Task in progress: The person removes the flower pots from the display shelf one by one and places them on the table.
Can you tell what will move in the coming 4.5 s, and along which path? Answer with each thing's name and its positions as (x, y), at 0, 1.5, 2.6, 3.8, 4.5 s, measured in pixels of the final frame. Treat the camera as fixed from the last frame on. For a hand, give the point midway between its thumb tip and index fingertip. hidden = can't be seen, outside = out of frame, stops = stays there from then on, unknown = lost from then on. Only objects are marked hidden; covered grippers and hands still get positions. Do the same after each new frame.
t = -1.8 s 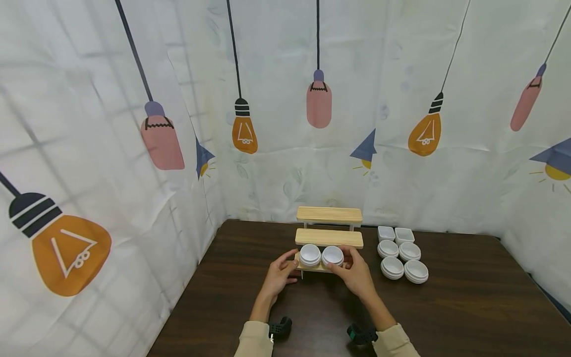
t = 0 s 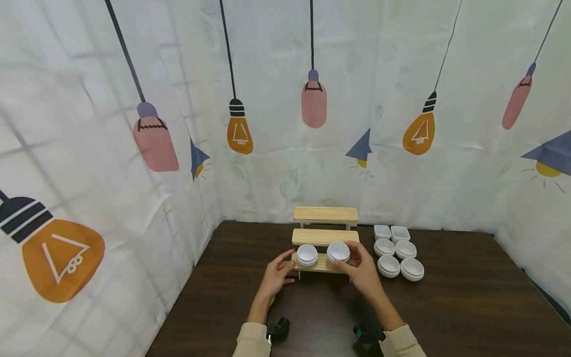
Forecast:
small round white flower pot: (338, 254) (349, 250) (361, 259) (382, 271) (389, 278)
right hand: (331, 255) (341, 251) (354, 261) (376, 272) (383, 281)

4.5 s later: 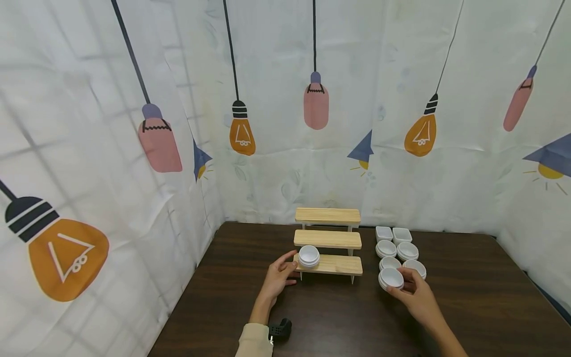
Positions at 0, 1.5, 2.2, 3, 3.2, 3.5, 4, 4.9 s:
right hand: (385, 282) (388, 290) (389, 291) (389, 290) (390, 291) (390, 291) (398, 283) (355, 272)

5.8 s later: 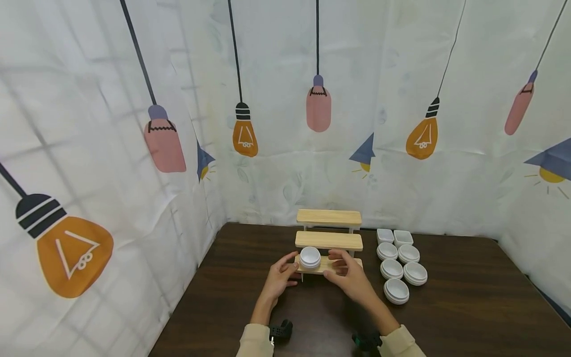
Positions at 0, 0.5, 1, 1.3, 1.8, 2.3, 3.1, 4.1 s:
small round white flower pot: (310, 258) (310, 258) (310, 257) (310, 257) (310, 257) (311, 258) (314, 258) (321, 259)
right hand: (318, 264) (311, 258) (304, 258) (303, 259) (302, 259) (303, 258) (306, 258) (314, 260)

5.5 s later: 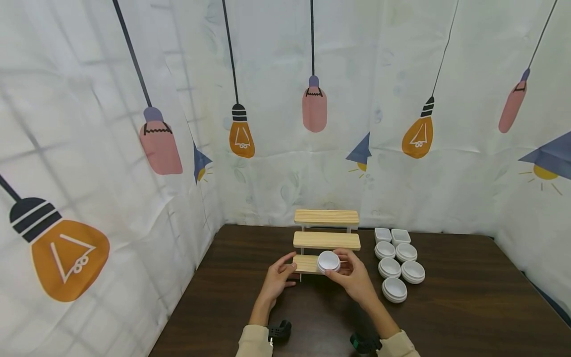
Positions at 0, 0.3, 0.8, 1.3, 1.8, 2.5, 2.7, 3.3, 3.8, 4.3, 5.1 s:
small round white flower pot: (328, 262) (332, 263) (335, 262) (342, 262) (351, 263) (365, 265) (369, 265) (377, 266) (384, 268) (393, 272) (409, 279)
right hand: (321, 265) (324, 266) (328, 265) (335, 265) (345, 266) (359, 268) (363, 268) (373, 270) (379, 269) (388, 274) (405, 280)

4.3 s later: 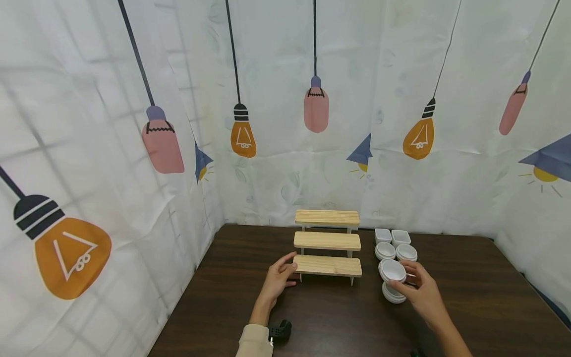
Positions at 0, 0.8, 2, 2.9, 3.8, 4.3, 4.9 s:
small round white flower pot: (393, 273) (409, 279) (419, 287) (420, 291) stops
right hand: (388, 274) (405, 281) (415, 288) (416, 293) stops

